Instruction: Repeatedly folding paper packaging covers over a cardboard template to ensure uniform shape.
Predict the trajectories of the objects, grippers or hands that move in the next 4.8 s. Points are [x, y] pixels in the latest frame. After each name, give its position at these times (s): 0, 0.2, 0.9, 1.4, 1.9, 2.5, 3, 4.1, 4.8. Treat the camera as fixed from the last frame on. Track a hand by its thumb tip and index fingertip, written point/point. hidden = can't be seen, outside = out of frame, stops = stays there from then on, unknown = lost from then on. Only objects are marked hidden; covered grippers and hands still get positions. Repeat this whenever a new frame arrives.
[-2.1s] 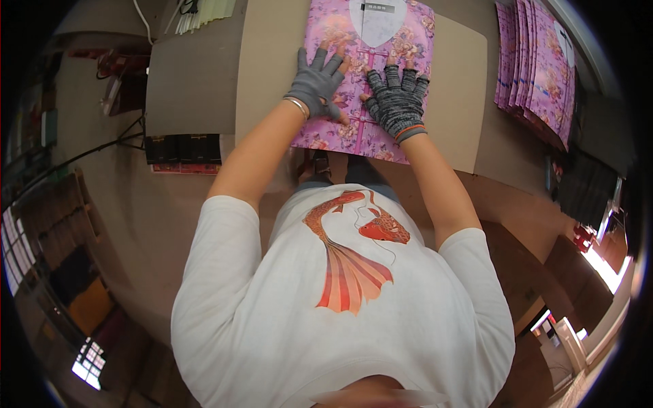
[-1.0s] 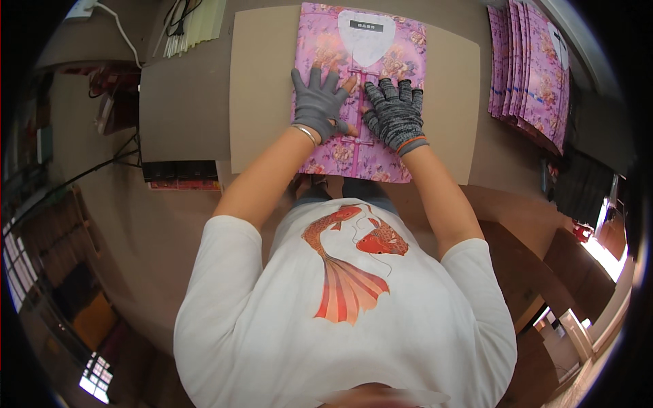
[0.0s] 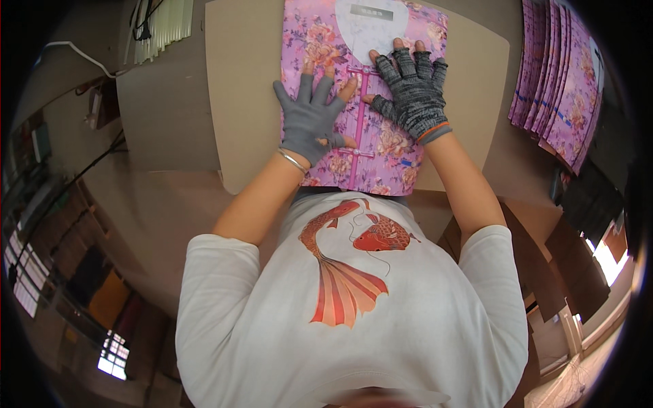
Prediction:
pink floral paper cover with brown backing: [362, 90] [360, 96] [362, 91] [370, 92] [366, 102] [360, 85] [360, 103] [465, 94] [570, 88]
left hand: [351, 145]/[354, 81] [353, 144]/[354, 79] [350, 124]/[353, 85] [348, 139]/[348, 84] [354, 135]/[353, 73] [339, 36]/outside [322, 131]/[305, 81] [344, 187]/[350, 171] [297, 142]/[289, 121]
right hand: [369, 99]/[376, 52] [371, 98]/[377, 51] [375, 72]/[388, 27] [393, 92]/[403, 61] [372, 102]/[377, 78] [361, 112]/[365, 78] [365, 101]/[369, 70] [455, 150]/[460, 153] [564, 154]/[560, 155]

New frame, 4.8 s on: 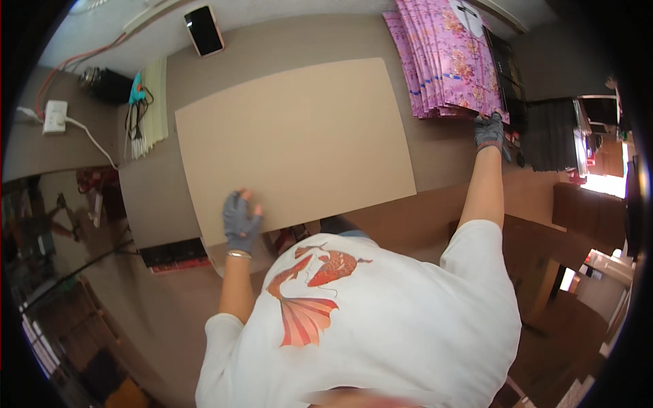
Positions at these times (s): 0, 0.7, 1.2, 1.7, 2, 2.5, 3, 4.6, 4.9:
left hand: [260, 203]/[251, 187] [208, 195]/[193, 193] [231, 194]/[210, 161] [293, 186]/[285, 144] [294, 183]/[281, 137] [284, 193]/[274, 136] [296, 182]/[275, 132] [286, 159]/[275, 117] [263, 85]/[244, 62]
right hand: [500, 121]/[498, 125] [427, 149]/[424, 139] [420, 159]/[425, 138] [415, 125]/[391, 108] [303, 155]/[299, 129] stops

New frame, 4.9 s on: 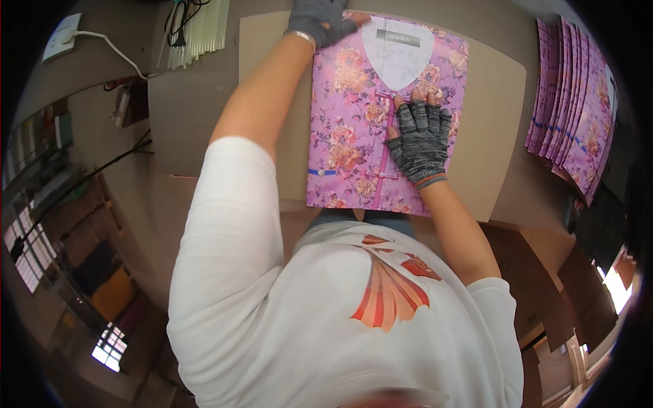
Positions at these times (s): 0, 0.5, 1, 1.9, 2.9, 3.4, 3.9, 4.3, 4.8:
pink floral paper cover with brown backing: [388, 110] [389, 114] [387, 112] [393, 118] [584, 141] [593, 121] stops
pink floral paper cover with brown backing: [490, 133] [490, 133] [490, 133] [490, 133] [490, 133] [490, 133] [393, 117] [400, 123] [396, 127]
left hand: [364, 18]/outside [333, 214]/[321, 165] [375, 187]/[363, 134] [340, 165]/[317, 130] [373, 174]/[372, 160] [271, 135]/[241, 121] [261, 138]/[236, 125] [284, 152]/[265, 102] [370, 139]/[370, 94]
right hand: [391, 129]/[398, 97] [396, 119]/[402, 88] [425, 52]/[435, 29] [413, 209]/[436, 191] [561, 188]/[558, 187] [498, 168]/[514, 162] [513, 180]/[511, 163] [502, 189]/[516, 164] [495, 157]/[500, 102]

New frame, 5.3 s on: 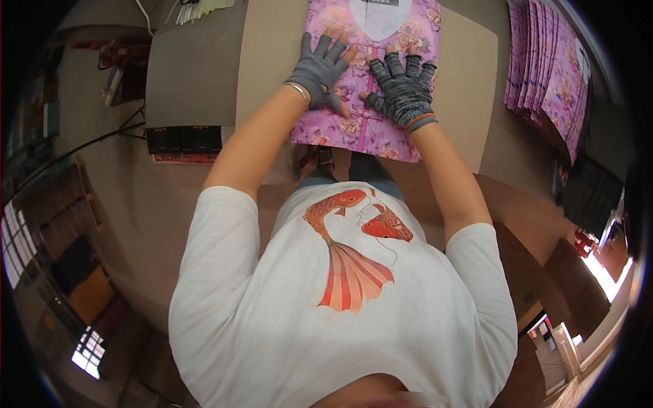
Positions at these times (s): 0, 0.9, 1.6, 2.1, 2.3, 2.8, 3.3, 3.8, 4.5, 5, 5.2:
pink floral paper cover with brown backing: [369, 71] [371, 68] [372, 66] [373, 62] [377, 61] [369, 68] [371, 66] [387, 65] [577, 95] [569, 79] [569, 79]
pink floral paper cover with brown backing: [267, 63] [267, 63] [267, 63] [267, 63] [267, 63] [267, 63] [267, 63] [267, 63] [267, 63] [267, 63] [359, 62]
left hand: [342, 112]/[354, 45] [360, 108]/[365, 48] [360, 90]/[361, 67] [359, 104]/[361, 57] [363, 110]/[364, 57] outside [319, 153]/[316, 119] [329, 158]/[341, 141] [299, 104]/[294, 75] [238, 93]/[212, 83] [234, 92]/[209, 77]
right hand: [365, 97]/[376, 58] [365, 99]/[375, 56] outside [388, 175]/[387, 148] [386, 92]/[390, 65] [379, 94]/[382, 62] [391, 125]/[404, 96] [407, 146]/[404, 146] [562, 144]/[559, 145] [450, 128]/[478, 123] [467, 134]/[492, 125]

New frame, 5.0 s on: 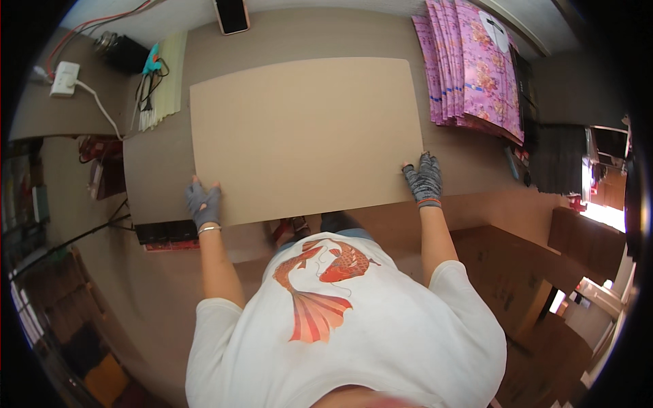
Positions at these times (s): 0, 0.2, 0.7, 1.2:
pink floral paper cover with brown backing: [308, 137] [311, 135] [328, 135] [312, 136]
left hand: [217, 183]/[193, 177] [213, 183]/[189, 172] [285, 160]/[275, 126] [299, 160]/[293, 127]
right hand: [402, 167]/[426, 152] [418, 166]/[438, 148] [401, 156]/[406, 117] [312, 163]/[317, 123]

